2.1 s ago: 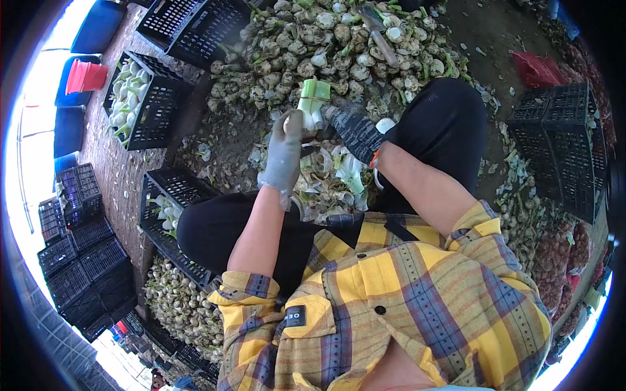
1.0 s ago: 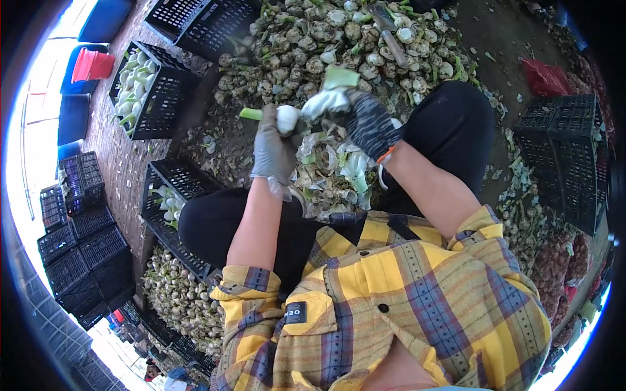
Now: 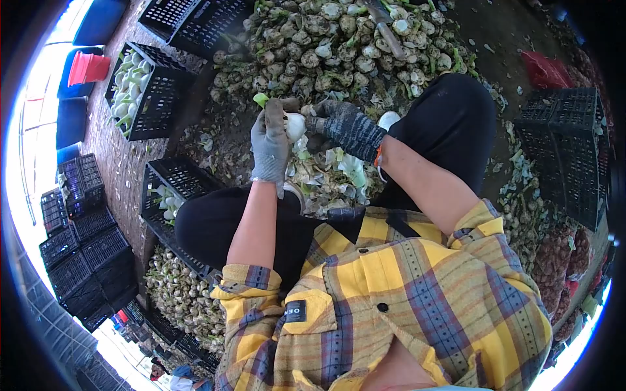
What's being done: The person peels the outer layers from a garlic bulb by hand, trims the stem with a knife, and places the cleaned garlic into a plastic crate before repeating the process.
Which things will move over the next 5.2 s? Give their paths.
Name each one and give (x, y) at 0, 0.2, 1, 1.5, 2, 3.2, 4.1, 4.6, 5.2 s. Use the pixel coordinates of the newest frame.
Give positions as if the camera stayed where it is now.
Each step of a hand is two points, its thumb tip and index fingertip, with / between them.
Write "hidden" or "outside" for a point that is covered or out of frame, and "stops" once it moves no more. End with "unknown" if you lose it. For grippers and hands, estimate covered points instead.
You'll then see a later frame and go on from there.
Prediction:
garlic bulb with green stem: (292, 125) (294, 121) (299, 123) (276, 121) (261, 134) hidden hidden hidden hidden
garlic bulb with green stem: hidden hidden hidden hidden hidden (257, 53) (307, 110) (293, 122) (278, 116)
left hand: (272, 101)/(293, 104) (278, 101)/(291, 100) (285, 103)/(290, 100) (260, 107)/(266, 99) (243, 127)/(259, 123) (265, 50)/(255, 53) (323, 110)/(302, 112) (293, 115)/(280, 98) (261, 108)/(257, 95)
right hand: (307, 118)/(307, 124) (308, 119)/(310, 118) (310, 118)/(306, 108) (339, 81)/(335, 81) (318, 133)/(315, 126) (311, 149)/(305, 134) (318, 129)/(326, 117) (313, 121)/(313, 123) (302, 111)/(305, 117)

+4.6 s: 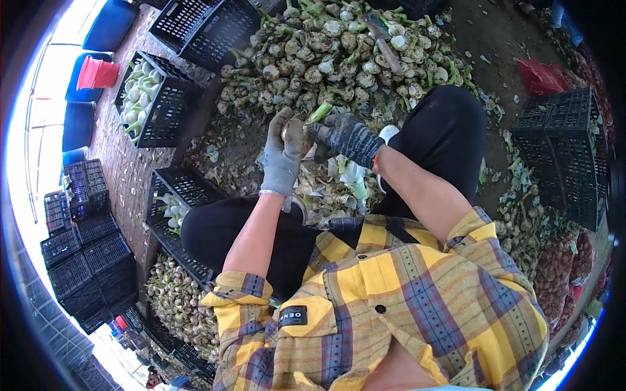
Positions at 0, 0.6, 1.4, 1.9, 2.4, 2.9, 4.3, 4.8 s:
garlic bulb with green stem: (296, 133) (283, 127) (293, 132) (299, 137) (303, 129) (297, 131) (260, 138) (293, 150)
left hand: (297, 126)/(285, 111) (268, 119)/(264, 107) (298, 125)/(287, 111) (284, 119)/(289, 114) (300, 120)/(297, 117) (305, 127)/(294, 115) (234, 124)/(257, 118) (273, 123)/(292, 117)
right hand: (315, 132)/(315, 135) (305, 123)/(308, 128) (312, 130)/(313, 133) (313, 128)/(314, 131) (322, 119)/(323, 120) (321, 119)/(318, 115) (317, 163)/(316, 147) (294, 142)/(302, 146)

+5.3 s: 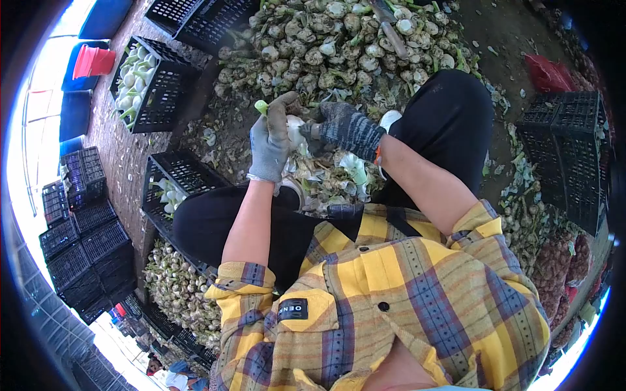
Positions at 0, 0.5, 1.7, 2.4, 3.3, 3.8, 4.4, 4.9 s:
garlic bulb with green stem: (293, 131) (286, 118) (295, 120) (266, 122) (117, 80) hidden hidden hidden
small paring knife: hidden hidden hidden hidden hidden (304, 148) (300, 131) (308, 123)
left hand: (279, 106)/(291, 97) (265, 102)/(271, 98) (280, 107)/(284, 99) (254, 110)/(260, 101) (113, 89)/(122, 75) (218, 81)/(220, 84) (275, 50)/(260, 51) (259, 53)/(257, 50)
right hand: (307, 129)/(309, 127) (309, 107)/(315, 115) (323, 100)/(316, 94) (310, 115)/(305, 104) (300, 143)/(299, 136) (296, 146)/(296, 138) (300, 132)/(294, 123) (304, 120)/(300, 112)

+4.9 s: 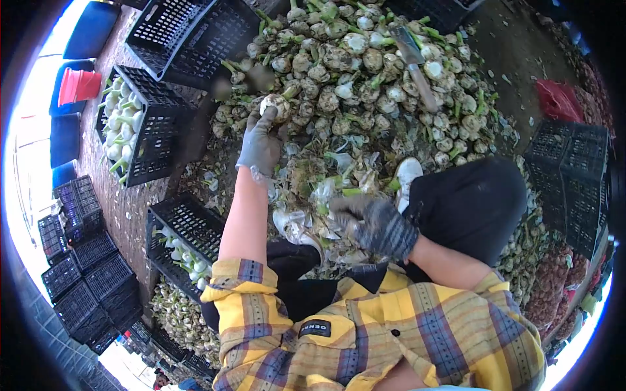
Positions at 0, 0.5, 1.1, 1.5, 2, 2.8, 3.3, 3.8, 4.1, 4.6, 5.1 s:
garlic bulb with green stem: (275, 108) (353, 214) (330, 239) (298, 218) (322, 232) (323, 229) (325, 220) (336, 222) (334, 224) (317, 224) (341, 232)
small paring knife: (346, 224) (373, 194) hidden hidden hidden hidden hidden hidden hidden hidden hidden
left hand: (271, 110)/(266, 102) (344, 224)/(341, 186) (337, 244)/(321, 218) (275, 215)/(281, 198) (304, 224)/(311, 206) (301, 222)/(313, 204) (342, 225)/(308, 201) (320, 218)/(332, 202) (324, 225)/(337, 210) (296, 218)/(310, 206) (325, 229)/(333, 213)
right hand: (342, 222)/(335, 207) (374, 195)/(359, 204) (358, 216)/(359, 199) (352, 283)/(342, 272) (337, 237)/(331, 216) (343, 222)/(340, 211) (350, 210)/(345, 200) (355, 208)/(355, 196) (356, 202)/(354, 195) (343, 197)/(349, 199) (350, 209)/(345, 198)

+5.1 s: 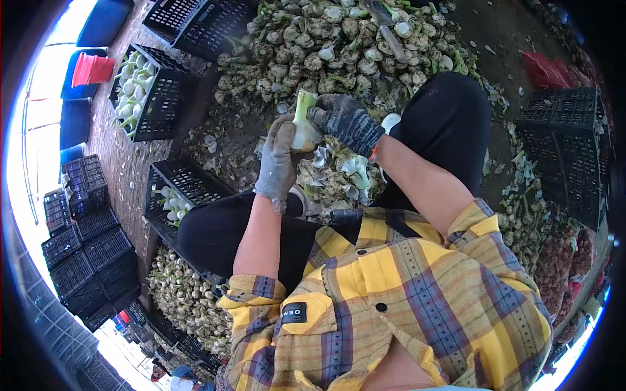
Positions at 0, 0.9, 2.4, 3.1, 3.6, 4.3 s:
garlic bulb with green stem: (304, 136) (272, 125) (288, 137) (278, 136) (291, 140) (282, 138)
left hand: (285, 122)/(297, 119) (253, 114)/(262, 110) (268, 117)/(277, 106) (260, 123)/(258, 108) (263, 116)/(275, 107) (246, 122)/(268, 110)
right hand: (312, 114)/(310, 111) (324, 106)/(324, 101) (302, 124)/(298, 122) (308, 120)/(306, 118) (309, 134)/(303, 129) (310, 123)/(307, 124)

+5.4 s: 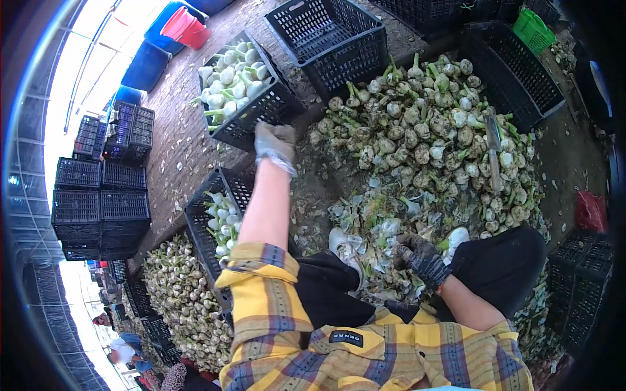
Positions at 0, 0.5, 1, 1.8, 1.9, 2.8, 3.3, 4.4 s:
garlic bulb with green stem: hidden hidden (382, 115) (438, 221) (436, 224) (393, 227) (410, 238) (415, 236)
small paring knife: hidden (406, 257) (417, 243) hidden hidden hidden hidden hidden
left hand: (268, 123)/(269, 133) (346, 143)/(343, 145) (389, 120)/(382, 110) (461, 228)/(435, 218) (463, 230)/(444, 212) (382, 207)/(398, 208) (410, 222)/(410, 210) (416, 229)/(412, 219)
right hand: (400, 250)/(397, 245) (403, 254)/(399, 247) (415, 237)/(411, 234) (431, 241)/(437, 223) (430, 237)/(433, 223) (436, 227)/(431, 228) (423, 236)/(419, 232) (432, 234)/(429, 226)

